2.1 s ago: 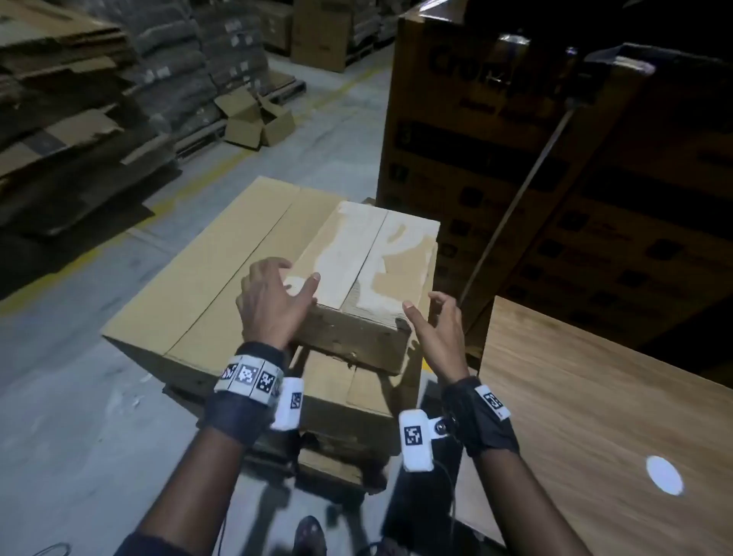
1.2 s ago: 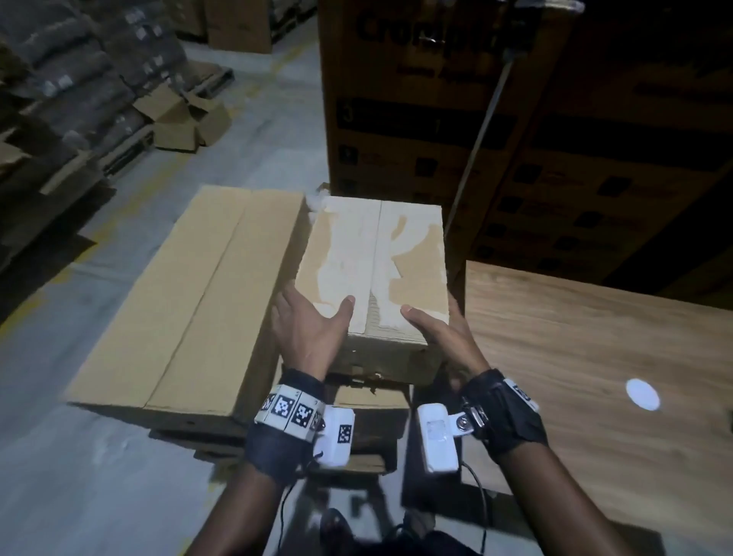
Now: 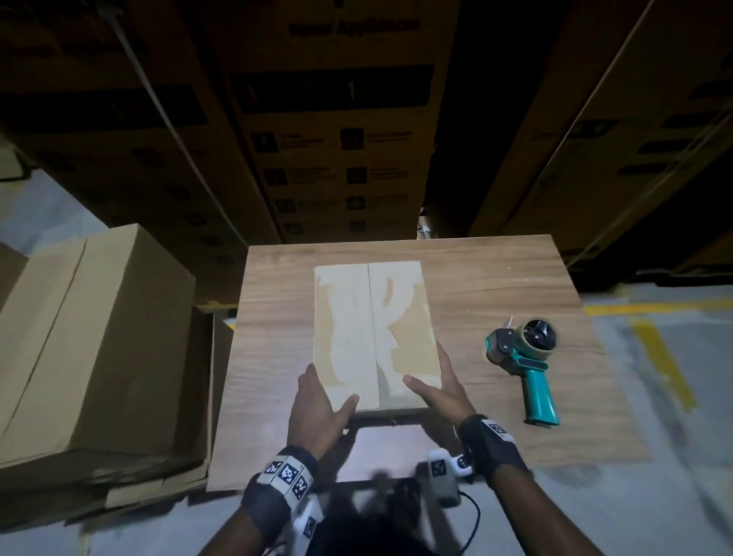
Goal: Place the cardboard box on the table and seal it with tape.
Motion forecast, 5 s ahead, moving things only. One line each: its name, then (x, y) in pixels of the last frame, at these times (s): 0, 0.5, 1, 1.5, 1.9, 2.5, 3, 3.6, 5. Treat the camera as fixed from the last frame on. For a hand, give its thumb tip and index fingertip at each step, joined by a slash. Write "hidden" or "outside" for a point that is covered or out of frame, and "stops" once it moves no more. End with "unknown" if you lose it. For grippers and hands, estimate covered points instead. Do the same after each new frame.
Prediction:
small cardboard box with torn white patches: (374, 338) (370, 341) (387, 347) (408, 329) (430, 319) (412, 333) (405, 352) stops
teal tape dispenser with tape roll: (526, 360) (526, 360) (526, 360) (524, 353) (552, 349) (532, 309) (429, 298) (397, 307) (398, 312)
left hand: (356, 397)/(322, 368) (374, 440)/(358, 383) (416, 427)/(410, 391) (458, 411)/(459, 343) (486, 391)/(478, 327) (422, 405)/(437, 354) (366, 308)/(374, 316) (345, 305)/(363, 320) (352, 347)/(360, 341)
right hand: (402, 378)/(427, 338) (422, 366)/(429, 322) (485, 362)/(497, 348) (520, 384)/(543, 369) (550, 359)/(556, 352) (538, 336)/(538, 314) (442, 332)/(441, 308) (428, 342)/(419, 323) (428, 349)/(422, 330)

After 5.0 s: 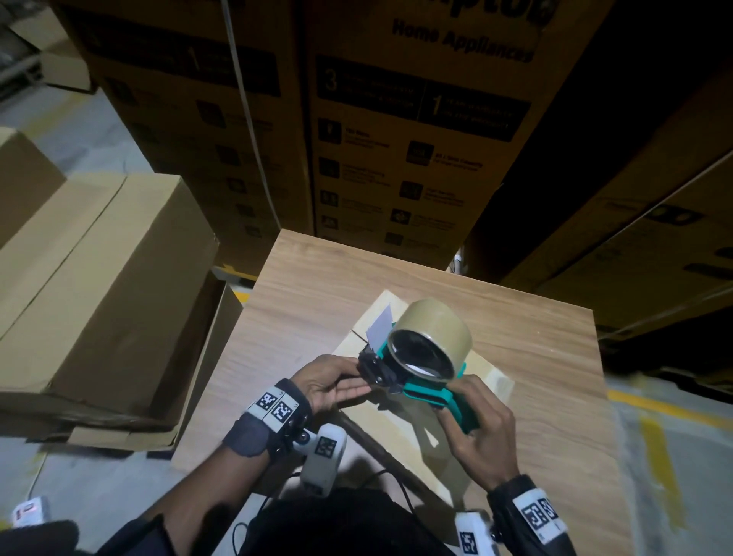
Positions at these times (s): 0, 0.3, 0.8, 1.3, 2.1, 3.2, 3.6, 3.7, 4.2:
teal tape dispenser with tape roll: (421, 360) (413, 350) (432, 355) (415, 359) (411, 359) (409, 357) (429, 370) (449, 384) (467, 403)
left hand: (359, 376)/(369, 373) (367, 344)/(366, 345) (347, 310)/(346, 312) (340, 319)/(340, 322) (328, 338)/(315, 324) (366, 380)/(364, 325) (365, 381)/(364, 327) (365, 383)/(365, 329) (371, 390)/(365, 329)
right hand: (442, 412)/(443, 391) (435, 396)/(432, 375) (456, 404)/(454, 383) (444, 400)/(438, 378) (438, 400)/(433, 377) (437, 400)/(431, 375) (457, 413)/(451, 388) (477, 431)/(473, 406) (492, 452)/(489, 421)

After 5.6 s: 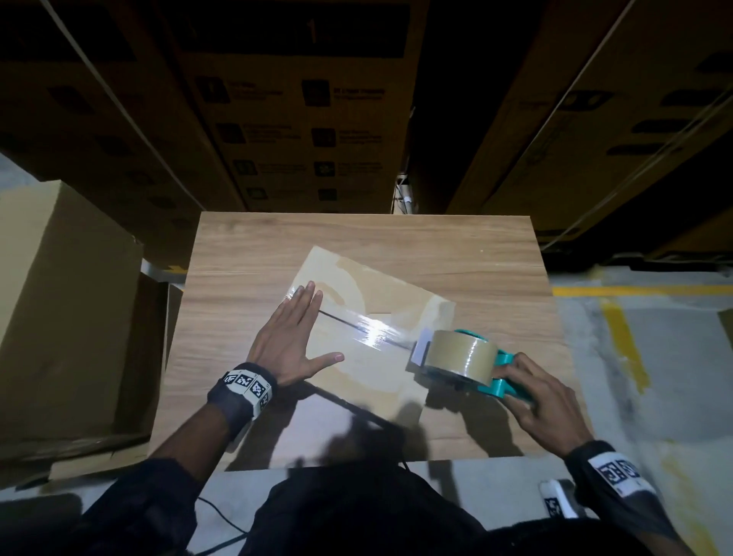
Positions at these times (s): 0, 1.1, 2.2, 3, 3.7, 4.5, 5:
small cardboard box with torn white patches: (359, 335) (341, 321) (321, 308) (323, 307) (326, 305) (345, 279) (342, 275)
teal tape dispenser with tape roll: (462, 362) (453, 359) (468, 385) (418, 374) (416, 380) (469, 366) (459, 363)
left hand: (342, 353)/(316, 291) (417, 400)/(403, 329) (379, 384)/(384, 322) (382, 379)/(392, 332) (374, 381)/(395, 332) (339, 345)/(334, 300) (342, 343)/(326, 298)
right hand: (506, 406)/(494, 379) (483, 400)/(475, 375) (498, 432)/(490, 407) (431, 406)/(432, 393) (432, 414)/(430, 388) (447, 383)/(457, 377) (369, 342)/(398, 297)

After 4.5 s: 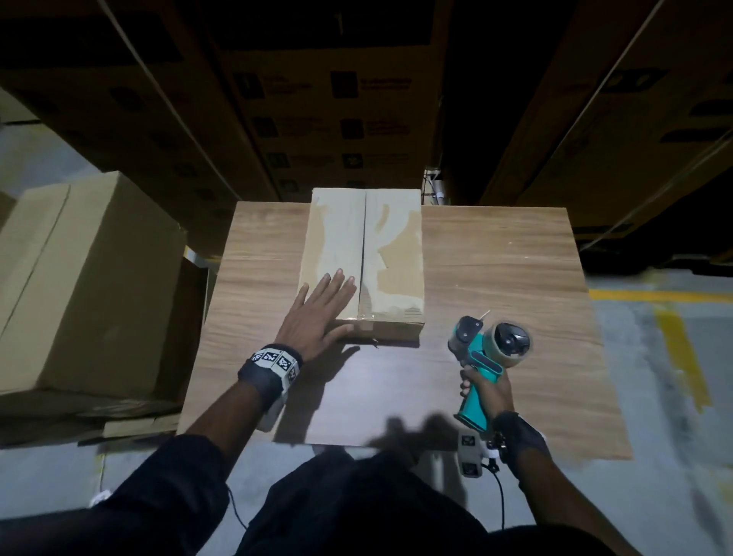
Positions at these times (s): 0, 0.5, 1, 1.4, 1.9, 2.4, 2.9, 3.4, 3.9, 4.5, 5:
teal tape dispenser with tape roll: (487, 357) (469, 346) (469, 346) (463, 343) (477, 357) (466, 310) (400, 278) (382, 285) (378, 285) (384, 292) (380, 291)
left hand: (353, 326)/(351, 282) (357, 325)/(343, 280) (347, 330)/(343, 280) (324, 328)/(339, 276) (360, 325)/(349, 279) (361, 285)/(371, 293) (337, 257)/(378, 290) (350, 322)/(355, 321) (334, 286)/(361, 308) (335, 292)/(362, 315) (337, 295)/(365, 323)
right hand: (464, 373)/(476, 369) (382, 324)/(413, 281) (363, 331)/(389, 282) (435, 342)/(480, 319) (465, 361)/(491, 372) (457, 334)/(472, 317) (413, 332)/(428, 309) (402, 340)/(412, 313) (402, 341)/(410, 315) (406, 348)/(410, 322) (402, 346)/(411, 323)

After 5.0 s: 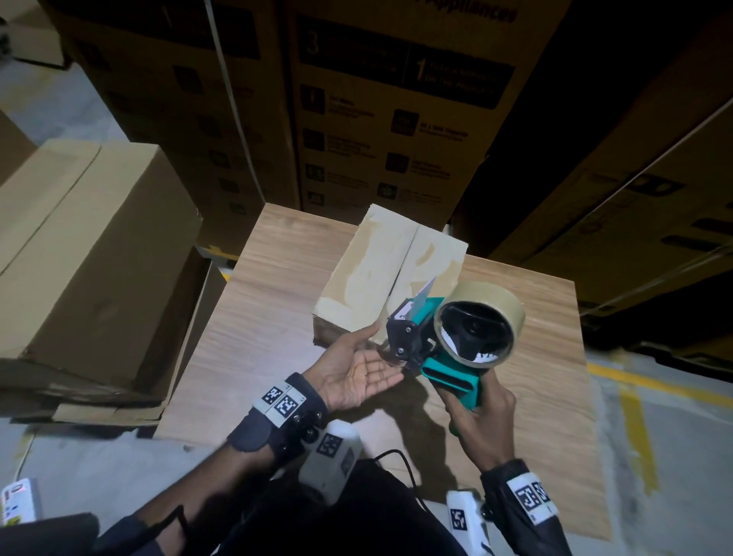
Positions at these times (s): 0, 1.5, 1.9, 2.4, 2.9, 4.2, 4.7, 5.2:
teal tape dispenser with tape roll: (457, 340) (428, 330) (414, 334) (406, 340) (402, 339) (405, 337) (437, 349) (435, 360)
left hand: (384, 327)/(399, 359) (307, 305)/(302, 312) (307, 298)/(305, 302) (309, 304)/(306, 308) (316, 308)/(311, 315) (305, 339)/(337, 306) (298, 342)/(336, 306) (315, 337)/(338, 308)
right hand: (439, 392)/(453, 371) (446, 371)/(442, 340) (434, 374)/(429, 345) (429, 377)/(425, 345) (429, 379)/(422, 344) (431, 377)/(423, 344) (465, 390)/(456, 355) (469, 403)/(457, 363)

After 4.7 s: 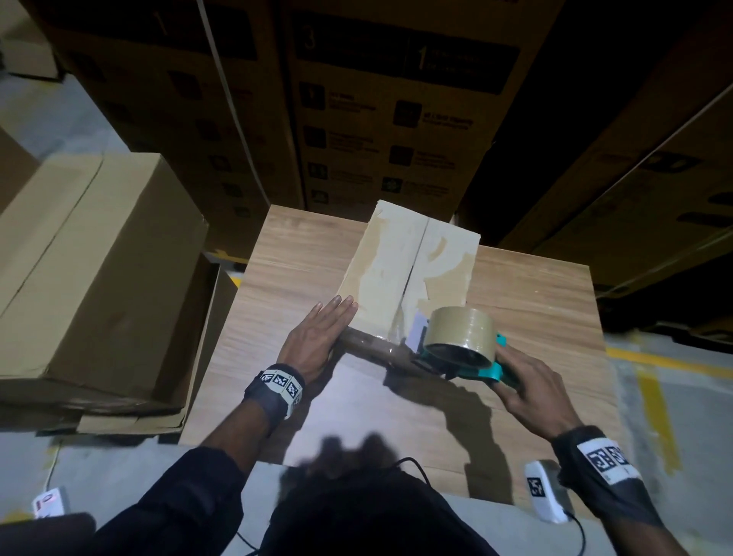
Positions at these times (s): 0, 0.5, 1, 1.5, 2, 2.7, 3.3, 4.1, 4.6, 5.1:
teal tape dispenser with tape roll: (457, 346) (454, 356) (454, 353) (458, 357) (492, 374) (486, 376) (545, 393) (474, 390) (466, 406) (510, 407)
left hand: (314, 345)/(350, 307) (332, 340)/(352, 309) (378, 358)/(397, 330) (367, 363)/(407, 331) (386, 358)/(407, 336) (421, 375)/(441, 350) (422, 370)/(444, 354) (439, 359)/(442, 355) (441, 358)/(447, 356) (434, 376)/(455, 348)
right hand: (487, 386)/(477, 351) (491, 398)/(477, 358) (491, 397)/(477, 358) (493, 401)/(480, 364) (535, 422)/(517, 381) (523, 420)/(507, 376) (574, 443)/(565, 402) (497, 423)/(489, 406) (495, 440)/(485, 412) (500, 436)/(503, 414)

